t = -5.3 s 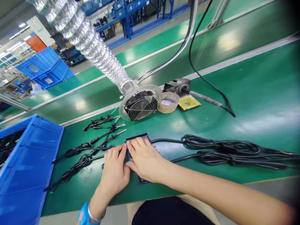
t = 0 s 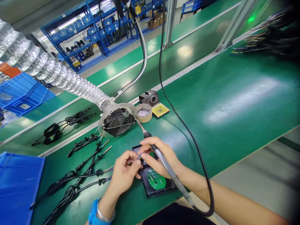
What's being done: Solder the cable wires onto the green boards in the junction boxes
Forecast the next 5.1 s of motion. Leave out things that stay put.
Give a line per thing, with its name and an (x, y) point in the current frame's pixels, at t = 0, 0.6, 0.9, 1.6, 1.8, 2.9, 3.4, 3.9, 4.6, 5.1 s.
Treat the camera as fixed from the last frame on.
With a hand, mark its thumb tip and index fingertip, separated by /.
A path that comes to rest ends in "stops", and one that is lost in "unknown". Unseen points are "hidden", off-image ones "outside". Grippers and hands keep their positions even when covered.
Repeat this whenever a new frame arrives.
soldering iron: (164, 162) (164, 160) (163, 164) (156, 176) (161, 157) (176, 150) (175, 148) (175, 150) (178, 160) (173, 166)
short black connector cable: (134, 162) (134, 160) (126, 154) (129, 163) (133, 165) (120, 169) (122, 166) stops
left hand: (142, 161)/(140, 162) (137, 155)/(134, 158) (131, 151)/(127, 154) (136, 153)/(132, 154) (139, 157)/(139, 159) (134, 156)/(137, 155) (135, 155)/(138, 152) stops
right hand: (143, 154)/(141, 145) (142, 155)/(142, 146) (143, 158)/(142, 155) (146, 172)/(141, 170) (155, 151)/(149, 144) (161, 152)/(151, 147) (161, 150)/(151, 146) (162, 152)/(152, 146) (168, 158)/(157, 149) (162, 162)/(151, 156)

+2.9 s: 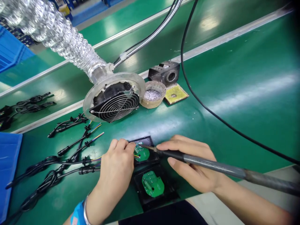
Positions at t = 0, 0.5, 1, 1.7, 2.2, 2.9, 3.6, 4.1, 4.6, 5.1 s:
soldering iron: (202, 162) (200, 159) (198, 162) (207, 183) (190, 185) (188, 178) (178, 174) (203, 177) (200, 177) (194, 195)
short black connector cable: (110, 164) (112, 161) (113, 161) (112, 161) (111, 161) (111, 162) (108, 154) (108, 156) (109, 153) (110, 153)
right hand: (170, 155)/(158, 149) (172, 154)/(160, 147) (172, 155)/(160, 147) (182, 169)/(172, 157) (170, 171)/(156, 162) (167, 160)/(158, 152) (159, 157)/(149, 147) (176, 166)/(164, 156) (174, 164)/(161, 156) (172, 177)/(160, 170)

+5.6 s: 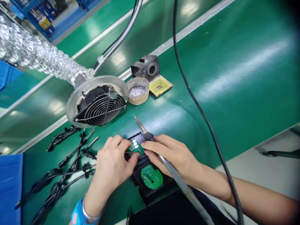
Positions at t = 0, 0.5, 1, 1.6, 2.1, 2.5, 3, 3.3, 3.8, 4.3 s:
soldering iron: (169, 166) (170, 164) (197, 169) (190, 170) (189, 172) (189, 178) (200, 181) (193, 174) (171, 118) (179, 176)
short black connector cable: (101, 157) (105, 158) (108, 160) (110, 160) (110, 160) (110, 160) (110, 160) (109, 165) (107, 168) (100, 152)
left hand: (133, 150)/(131, 146) (128, 151)/(132, 152) (127, 150)/(133, 148) (128, 150)/(135, 149) (126, 149)/(134, 146) (125, 148)/(134, 148) (125, 149)/(134, 148) (125, 154)/(133, 154) (125, 159)/(130, 158) (83, 152)/(87, 152)
right hand: (149, 149)/(142, 147) (152, 149)/(143, 144) (169, 156)/(157, 145) (166, 162)/(153, 156) (167, 162)/(153, 157) (166, 165)/(151, 161) (173, 165)/(160, 160) (171, 161)/(159, 155) (152, 113)/(145, 100) (153, 166)/(149, 155)

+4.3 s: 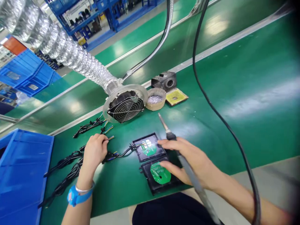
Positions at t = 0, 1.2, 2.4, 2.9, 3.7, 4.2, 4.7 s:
soldering iron: (187, 166) (188, 169) (174, 167) (189, 158) (188, 157) (186, 160) (190, 165)
black junction box with green board: (149, 148) (142, 133) stops
black junction box with green board: (161, 174) (151, 159) (151, 157) (151, 152) (149, 155) stops
short black connector cable: (104, 141) (147, 184) (117, 162) (114, 160) stops
left hand: (104, 140)/(106, 141) (157, 169)/(152, 167) (140, 153)/(144, 155) (140, 151)/(143, 149) stops
right hand: (164, 158)/(162, 146) (159, 163)/(160, 147) (162, 153)/(156, 148) (171, 150)/(164, 136) (172, 157)/(160, 150) (172, 158)/(159, 152) (173, 161)/(160, 153)

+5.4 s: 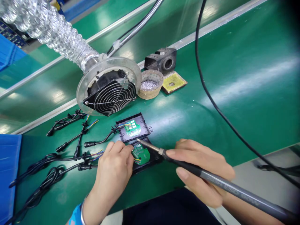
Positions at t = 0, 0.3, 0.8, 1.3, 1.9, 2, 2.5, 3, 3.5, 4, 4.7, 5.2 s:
soldering iron: (206, 176) (182, 171) (206, 176) (202, 173) (199, 184) (202, 187) (190, 175) (182, 174) (188, 175) (187, 173) (188, 172) (223, 186)
short black connector cable: (97, 166) (97, 166) (97, 166) (99, 167) (99, 166) (99, 166) (100, 167) (106, 168) (110, 177) (110, 176) (117, 164) (117, 164)
left hand: (128, 151)/(132, 148) (131, 154)/(134, 152) (129, 151)/(136, 149) (130, 151)/(135, 147) (131, 152)/(136, 148) (131, 151)/(136, 147) (134, 156)/(139, 149) (139, 155)/(139, 154) (140, 154)/(142, 157) (137, 154)/(140, 157) (130, 150)/(138, 151) (132, 150)/(140, 150)
right hand: (180, 168)/(166, 154) (159, 155)/(152, 151) (173, 161)/(163, 149) (174, 164)/(161, 157) (175, 170)/(160, 165) (177, 173)/(163, 167) (165, 155)/(158, 150) (162, 155)/(153, 151) (167, 154)/(158, 149) (163, 154)/(155, 148) (166, 153)/(157, 147) (190, 173)/(175, 162)

